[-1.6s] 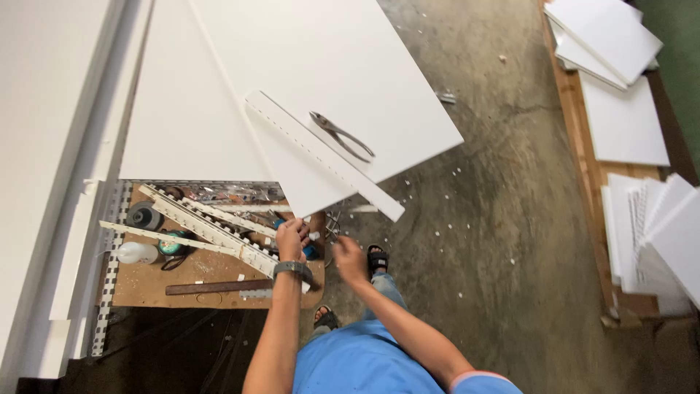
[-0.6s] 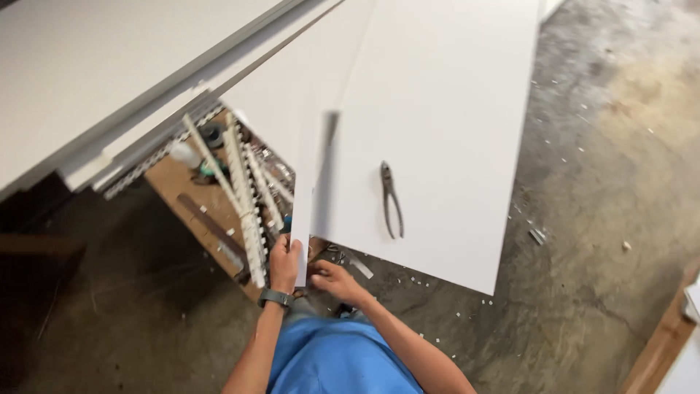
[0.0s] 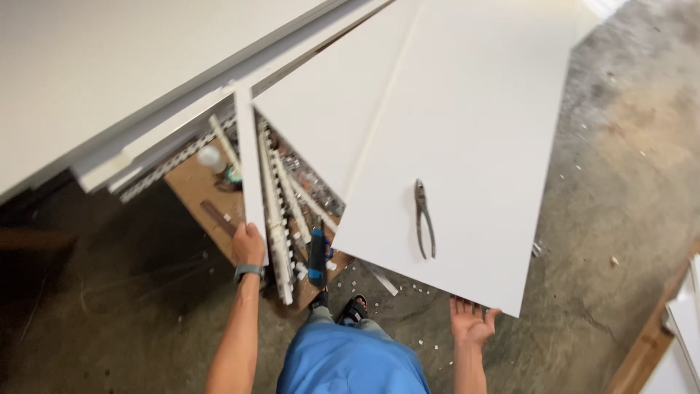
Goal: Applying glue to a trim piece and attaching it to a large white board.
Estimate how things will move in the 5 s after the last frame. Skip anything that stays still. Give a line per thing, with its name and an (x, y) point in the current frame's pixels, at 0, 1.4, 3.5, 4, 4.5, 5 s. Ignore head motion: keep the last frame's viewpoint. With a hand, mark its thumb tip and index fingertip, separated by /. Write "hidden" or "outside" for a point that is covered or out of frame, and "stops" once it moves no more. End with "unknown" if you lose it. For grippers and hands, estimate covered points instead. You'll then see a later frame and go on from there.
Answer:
large glossy white board: (465, 131) (582, 223) (605, 218) (581, 207) (530, 145) (496, 88)
metal pliers: (423, 217) (423, 217) (508, 273) (510, 289) (491, 237) (444, 195)
left hand: (251, 223)/(249, 228) (460, 332)/(452, 346) (518, 261)/(509, 273) (510, 271)/(509, 282) (490, 219)/(494, 223) (451, 173)/(456, 176)
right hand: (499, 306)/(473, 292) (532, 364)/(516, 348) unknown

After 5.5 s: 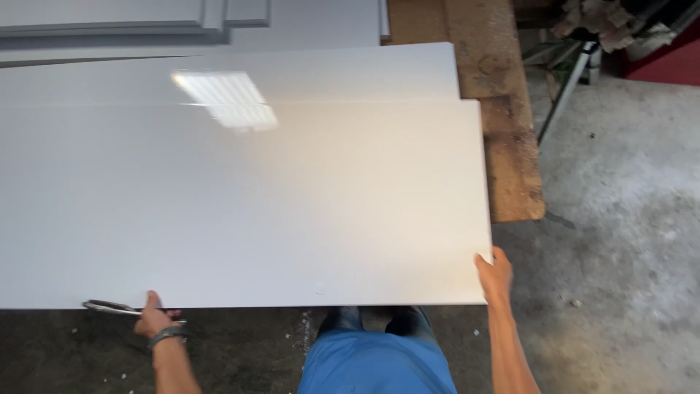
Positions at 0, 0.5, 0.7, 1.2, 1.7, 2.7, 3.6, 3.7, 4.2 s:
large glossy white board: (230, 205) (245, 141) (237, 132) (185, 129) (130, 116) (108, 155) (94, 294) (84, 328) outside
metal pliers: (129, 311) (142, 287) (150, 265) (117, 273) (179, 231) (191, 283) outside outside outside
left hand: (147, 290)/(155, 300) (143, 267)/(166, 271) (150, 245)/(169, 253) (125, 251)/(143, 262) (201, 225)/(192, 227) (217, 285)/(196, 279) outside outside outside
right hand: (474, 252)/(481, 246) (392, 231)/(386, 207) (366, 235)/(369, 203) (338, 253)/(345, 217) (360, 250)/(380, 214) (345, 250)/(369, 221) (91, 329)/(113, 276) (49, 345)/(73, 292) outside

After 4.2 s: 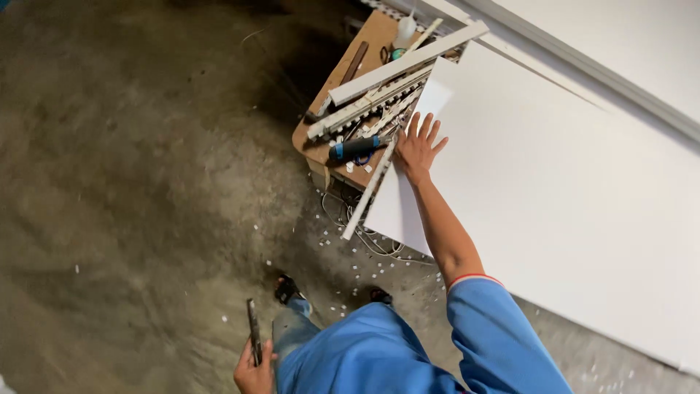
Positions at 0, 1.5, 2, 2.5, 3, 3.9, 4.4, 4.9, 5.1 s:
large glossy white board: (563, 208) (527, 98) stops
metal pliers: (254, 333) (495, 142) (513, 114) stops
long notched hinge strip: hidden (420, 1) (416, 10) outside (220, 18) (395, 83) (429, 111) (440, 110) (444, 106)
left hand: (268, 341)/(255, 333) outside outside outside outside outside (467, 21)/(471, 10) (470, 23)/(474, 7) (471, 17)/(475, 2)
right hand: (401, 133)/(419, 115) (474, 152)/(501, 151) (401, 107)/(423, 98) (335, 117)/(348, 102) (287, 66)/(306, 59) (395, 216)/(402, 215) (407, 196)/(407, 195) (421, 193)/(420, 193) (425, 187)/(425, 189)

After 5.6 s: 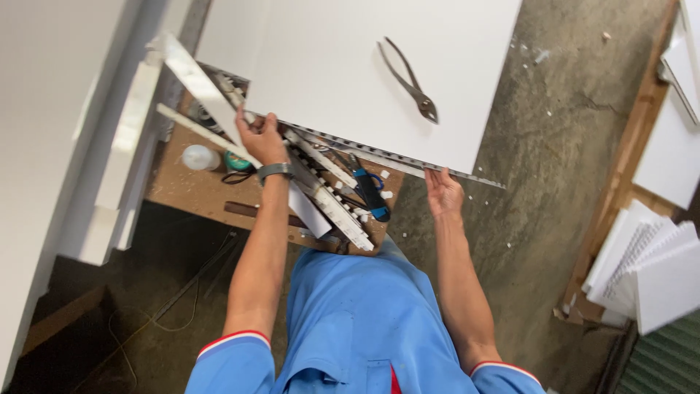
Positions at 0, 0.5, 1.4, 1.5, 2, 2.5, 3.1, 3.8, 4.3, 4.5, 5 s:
long notched hinge strip: (372, 150) (362, 145) (369, 148) (369, 146) (371, 147) (370, 147) (369, 146) (356, 159) (319, 143) (326, 139) (330, 143)
left hand: (271, 116)/(241, 103) (268, 115)/(238, 100) (269, 115)/(242, 101) (269, 115)/(242, 101) (270, 115)/(242, 100) (270, 114)/(244, 100) (271, 112)/(244, 100) (249, 132)/(210, 117) (236, 110)/(234, 112) (242, 107)/(240, 111) (243, 112)/(229, 119)
right hand: (444, 166)/(439, 161) (439, 166)/(441, 161) (443, 164)/(439, 159) (443, 163)/(439, 160) (444, 165)/(441, 160) (444, 165)/(440, 162) (441, 165)/(440, 161) (465, 180)/(489, 183) (444, 172)/(453, 166) (446, 169)/(456, 164) (450, 168)/(461, 164)

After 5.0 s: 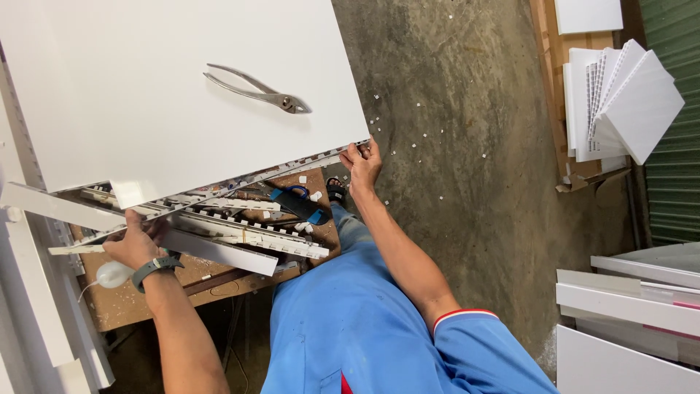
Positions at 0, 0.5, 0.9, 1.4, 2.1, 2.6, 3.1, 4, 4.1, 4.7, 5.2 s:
long notched hinge strip: (226, 189) (239, 188) (242, 184) (243, 184) (282, 181) (283, 176) (284, 170) (272, 180) (268, 178) (268, 167) (266, 167)
left hand: (128, 212)/(123, 224) (154, 212)/(146, 215) (179, 202)/(177, 202) (173, 202)/(160, 206) (172, 207)/(126, 221) (170, 201)/(130, 214) (179, 193)/(135, 212) (172, 198)/(124, 213) (170, 197)/(123, 211) stops
right hand: (351, 144)/(362, 132) (353, 142)/(360, 134) (359, 139)/(363, 134) (360, 138)/(363, 135) (409, 146)/(411, 142) (411, 141)/(410, 140) (406, 133)/(395, 134) (379, 149)/(390, 143) (379, 147)/(413, 143) (321, 156)/(337, 122) (340, 149)/(365, 110)

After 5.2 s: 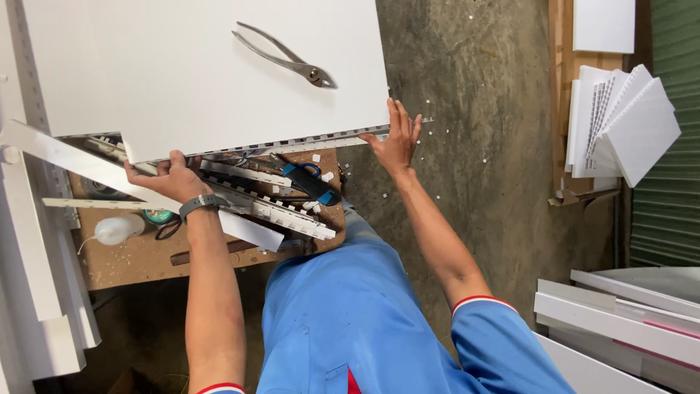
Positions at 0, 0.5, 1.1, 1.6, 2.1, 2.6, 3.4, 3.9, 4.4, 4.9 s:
metal pliers: (289, 60) (289, 60) (289, 60) (289, 60) (289, 60) (289, 60) (289, 60) (289, 60) (289, 60) (287, 33)
long notched hinge strip: (282, 143) (282, 142) (253, 157) (253, 162) (255, 149) (251, 152) (252, 156) (249, 161) (238, 130) (238, 124)
left hand: (176, 156)/(127, 163) (180, 155)/(131, 160) (132, 174)/(87, 189) (132, 182)/(116, 185) (178, 163)/(130, 171) (173, 154)/(170, 154) (173, 166)/(174, 168) (168, 166)/(172, 169) (147, 149)/(148, 150) (160, 138)/(162, 146)
right hand: (358, 136)/(389, 100) (379, 133)/(395, 94) (387, 129)/(400, 119) (375, 127)/(384, 117) (377, 119)/(384, 114) (376, 123)/(383, 118) (375, 124)/(381, 118) (379, 134)/(389, 124) (359, 95)/(370, 72) (301, 63)/(310, 59)

